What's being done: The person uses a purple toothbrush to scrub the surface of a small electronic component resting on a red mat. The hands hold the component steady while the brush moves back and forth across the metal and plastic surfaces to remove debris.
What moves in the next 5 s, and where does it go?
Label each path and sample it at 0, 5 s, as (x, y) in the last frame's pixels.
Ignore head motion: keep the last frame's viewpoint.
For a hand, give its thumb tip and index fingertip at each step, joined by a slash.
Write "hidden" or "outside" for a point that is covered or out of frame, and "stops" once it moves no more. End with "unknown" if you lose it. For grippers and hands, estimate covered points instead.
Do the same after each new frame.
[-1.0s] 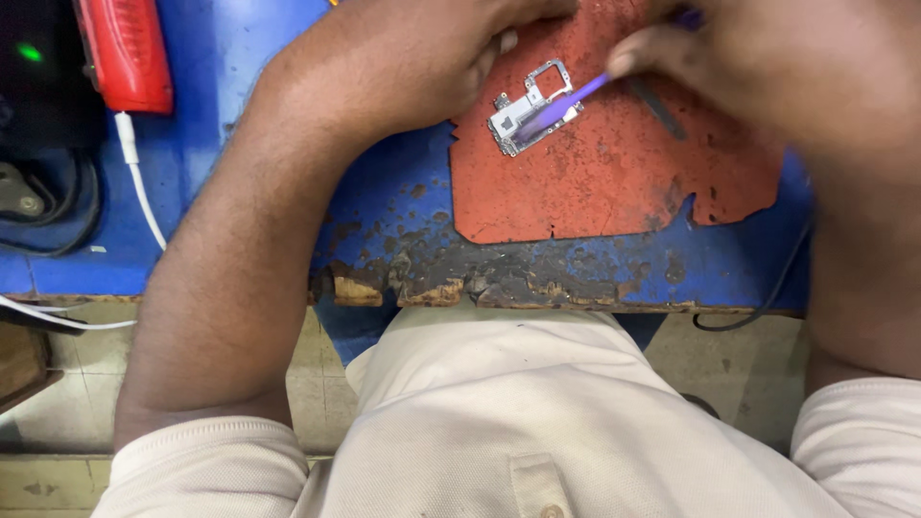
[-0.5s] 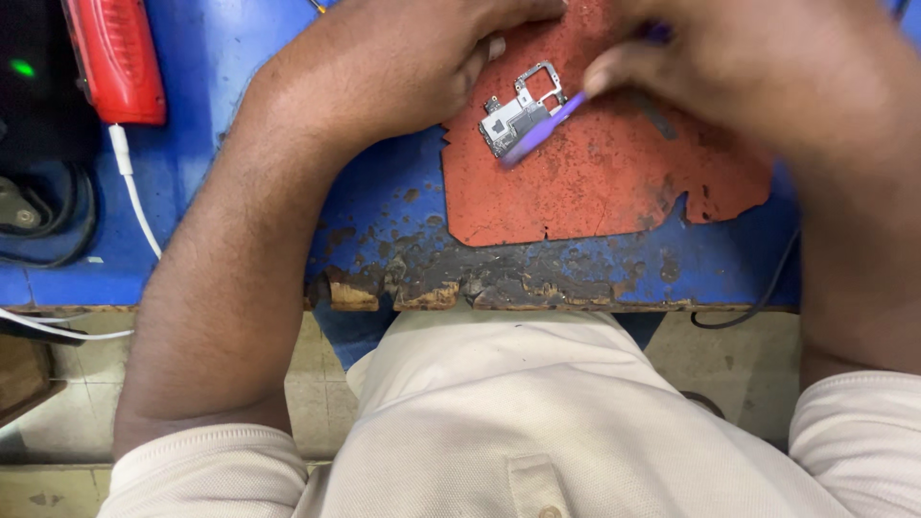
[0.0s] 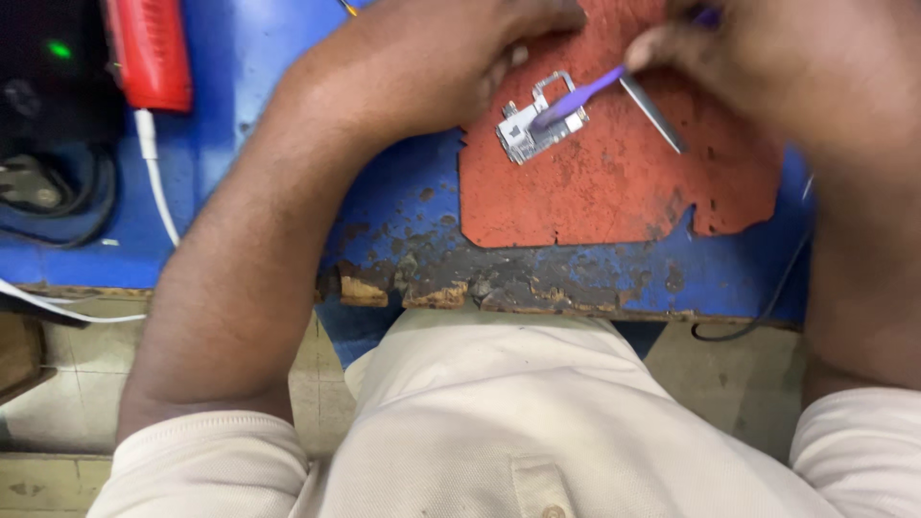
right hand: (622, 85)/(661, 44) (612, 98)/(643, 53)

